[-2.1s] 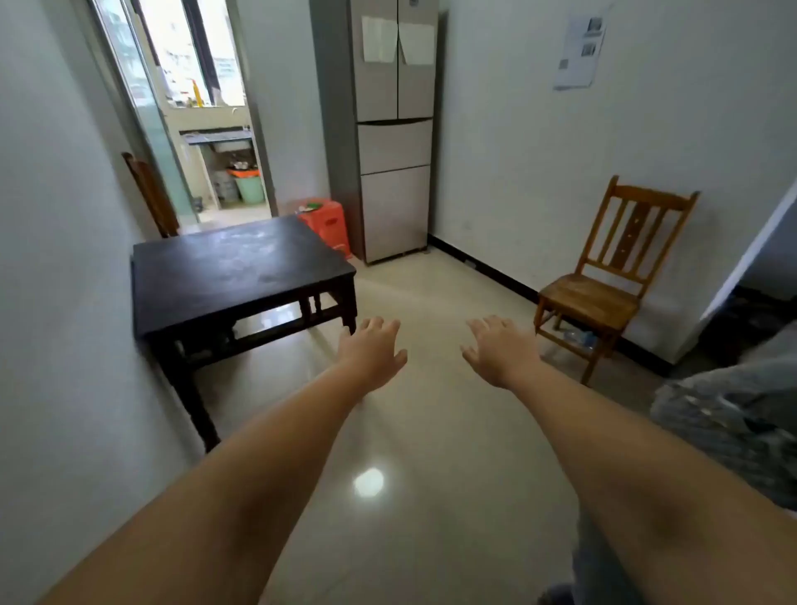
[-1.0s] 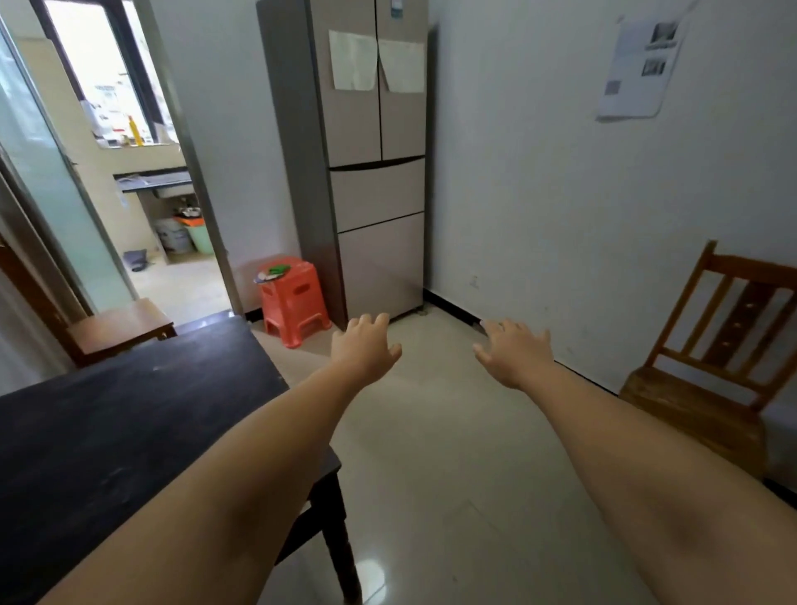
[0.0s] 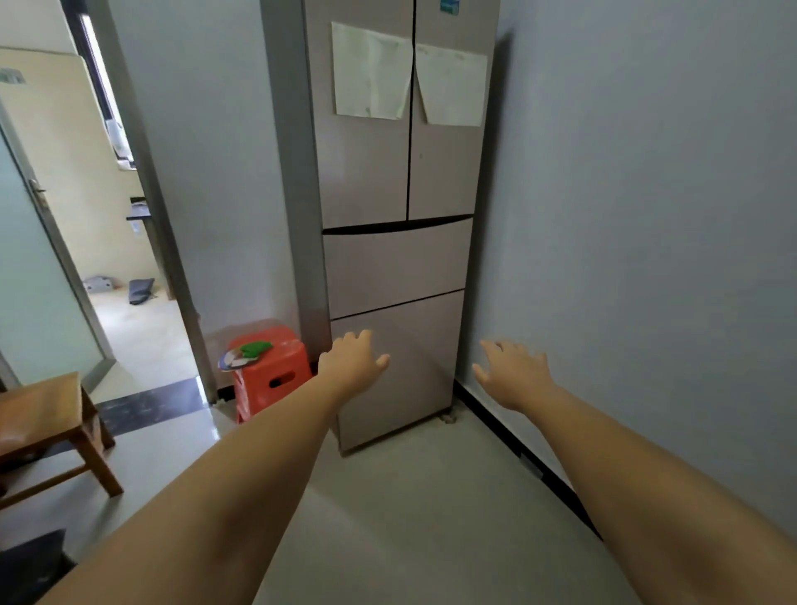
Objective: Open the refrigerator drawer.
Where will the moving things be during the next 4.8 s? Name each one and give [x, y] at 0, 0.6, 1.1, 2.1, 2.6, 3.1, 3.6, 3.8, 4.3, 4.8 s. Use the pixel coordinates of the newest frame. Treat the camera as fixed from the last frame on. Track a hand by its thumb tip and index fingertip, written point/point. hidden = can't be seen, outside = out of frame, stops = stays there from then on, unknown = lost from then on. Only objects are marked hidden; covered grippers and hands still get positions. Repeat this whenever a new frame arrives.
refrigerator middle door: [397, 266] [397, 266] [397, 266] [414, 271] [469, 301] [520, 293] [535, 293] [542, 290] [498, 263] [498, 263]
left hand: [387, 354]/[366, 333] [373, 273]/[356, 266] [348, 256]/[328, 255] [372, 278]/[357, 272] [457, 257]/[463, 236] [534, 250]/[539, 236] [543, 248]/[554, 234] [505, 248]/[504, 239] [371, 256]/[372, 257] [365, 256]/[369, 248]
right hand: [473, 362]/[483, 340] [430, 269]/[433, 258] [385, 246]/[385, 235] [402, 248]/[397, 244] [456, 254]/[468, 245] [554, 248]/[557, 239] [575, 247]/[576, 239] [531, 232]/[524, 234] [420, 247]/[415, 248] [418, 251]/[413, 255]

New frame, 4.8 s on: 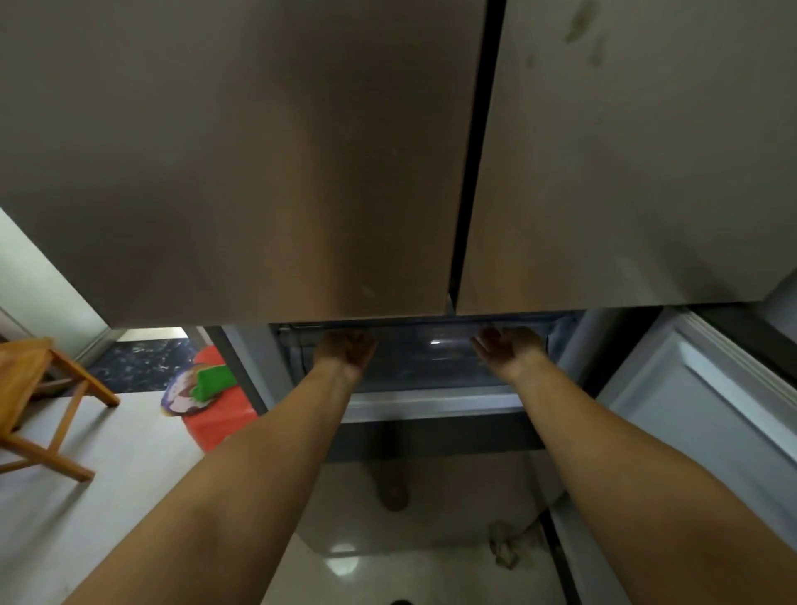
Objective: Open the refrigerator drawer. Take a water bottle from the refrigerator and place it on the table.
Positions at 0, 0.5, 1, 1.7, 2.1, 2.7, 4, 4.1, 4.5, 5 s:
clear plastic refrigerator drawer: [423, 357] [435, 407] [452, 499] [444, 490] [444, 490] [444, 490] [444, 490] [444, 490] hidden hidden
red-label water bottle: hidden [446, 472] [446, 472] [446, 472] [449, 443] [452, 413] outside hidden hidden hidden
blue-label water bottle: hidden [524, 496] [524, 496] [524, 496] [500, 471] [539, 436] hidden hidden hidden hidden
left hand: [350, 332]/[356, 323] [341, 432]/[344, 417] [336, 560]/[355, 553] [448, 437]/[450, 450] [490, 467]/[455, 427] [488, 385]/[475, 401] unknown
right hand: [502, 340]/[493, 333] [532, 445]/[518, 412] [573, 567]/[549, 544] [568, 435]/[562, 447] [494, 422]/[506, 440] [547, 385]/[534, 406] unknown

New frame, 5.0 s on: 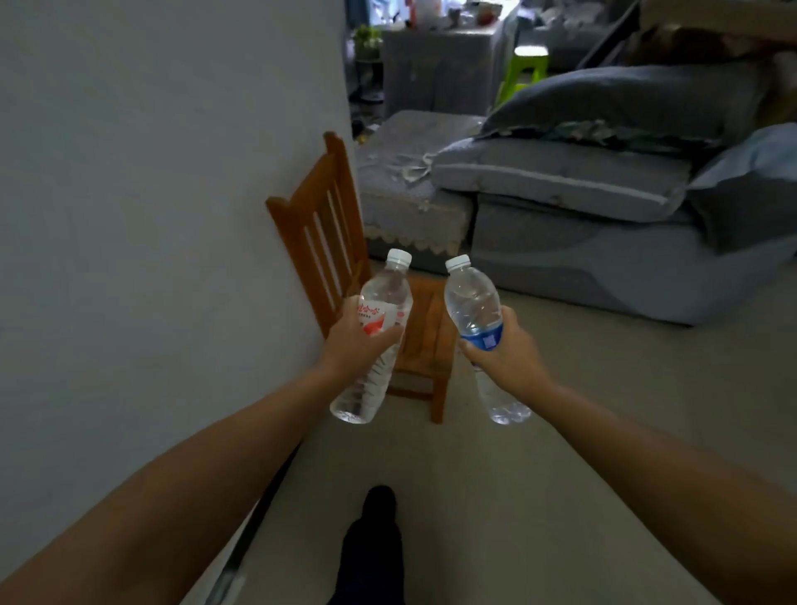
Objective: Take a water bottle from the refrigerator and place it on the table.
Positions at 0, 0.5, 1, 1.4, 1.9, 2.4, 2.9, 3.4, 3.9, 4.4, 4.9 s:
red-label water bottle: [374, 337] [521, 244] [760, 256] outside outside outside hidden hidden hidden hidden hidden
blue-label water bottle: [484, 339] [617, 292] outside outside outside outside hidden hidden hidden hidden hidden
left hand: [400, 324]/[375, 300] [547, 240]/[533, 218] outside/[782, 243] outside outside outside unknown
right hand: [460, 344]/[482, 310] [590, 275]/[617, 275] outside outside outside outside unknown

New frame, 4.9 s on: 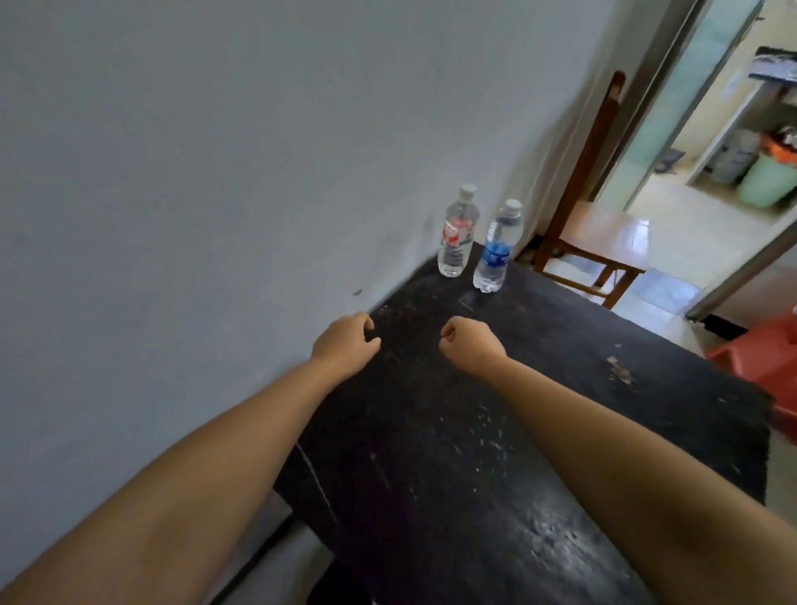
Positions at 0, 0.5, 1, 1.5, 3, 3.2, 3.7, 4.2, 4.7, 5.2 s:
left hand: [377, 336]/[370, 328] [96, 540]/[83, 525] unknown
right hand: [443, 339]/[441, 338] [221, 465]/[225, 450] outside unknown

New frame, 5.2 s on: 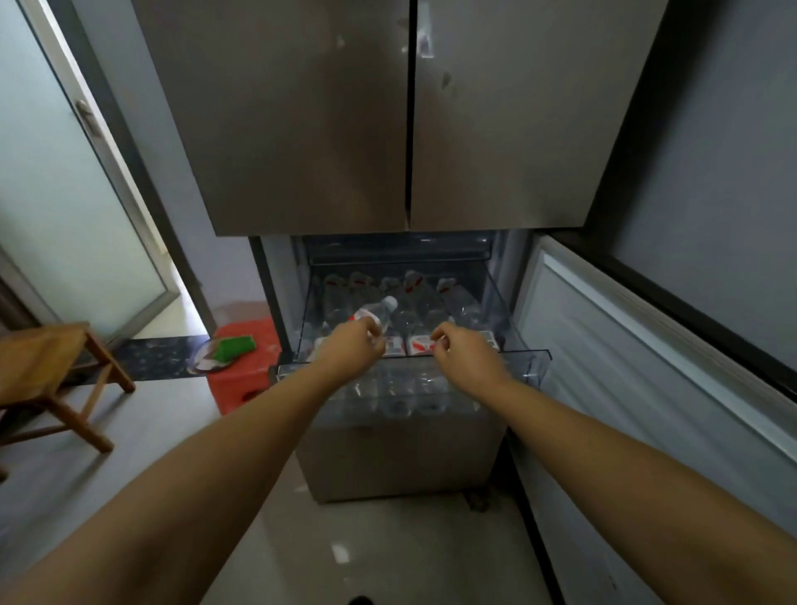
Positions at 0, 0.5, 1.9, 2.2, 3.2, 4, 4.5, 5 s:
red-label water bottle: [369, 322] [364, 333] [388, 305] [432, 288] outside hidden hidden hidden
red-label water bottle: [458, 303] [458, 303] [471, 312] [514, 318] outside hidden hidden hidden
left hand: [383, 338]/[379, 337] [391, 337]/[372, 301] [408, 299]/[396, 299] [450, 271]/[448, 294] outside unknown
right hand: [440, 338]/[433, 336] [455, 298]/[452, 299] [460, 278]/[454, 295] [505, 278]/[496, 295] outside unknown

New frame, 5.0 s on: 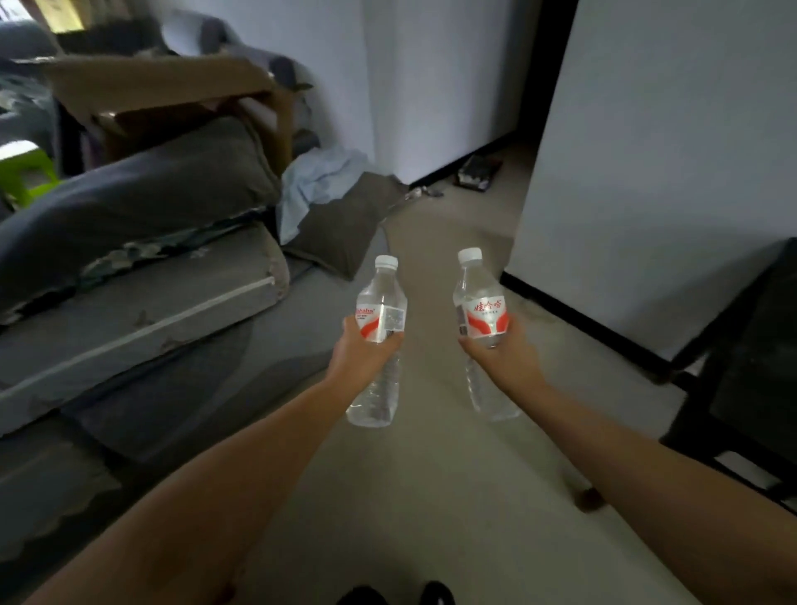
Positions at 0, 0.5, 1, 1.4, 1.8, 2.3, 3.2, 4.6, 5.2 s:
red-label water bottle: [377, 342] [464, 202] [561, 158] [708, 134] outside outside outside outside hidden
red-label water bottle: [486, 334] [544, 240] [626, 214] [777, 207] outside outside outside hidden hidden
left hand: [402, 330]/[370, 322] [486, 220]/[468, 211] [581, 190]/[566, 184] [724, 171]/[709, 163] outside outside outside outside [565, 155]/[558, 156]
right hand: [461, 337]/[481, 321] [525, 234]/[552, 228] [607, 206]/[640, 208] [759, 196]/outside outside outside outside outside [597, 153]/[592, 156]

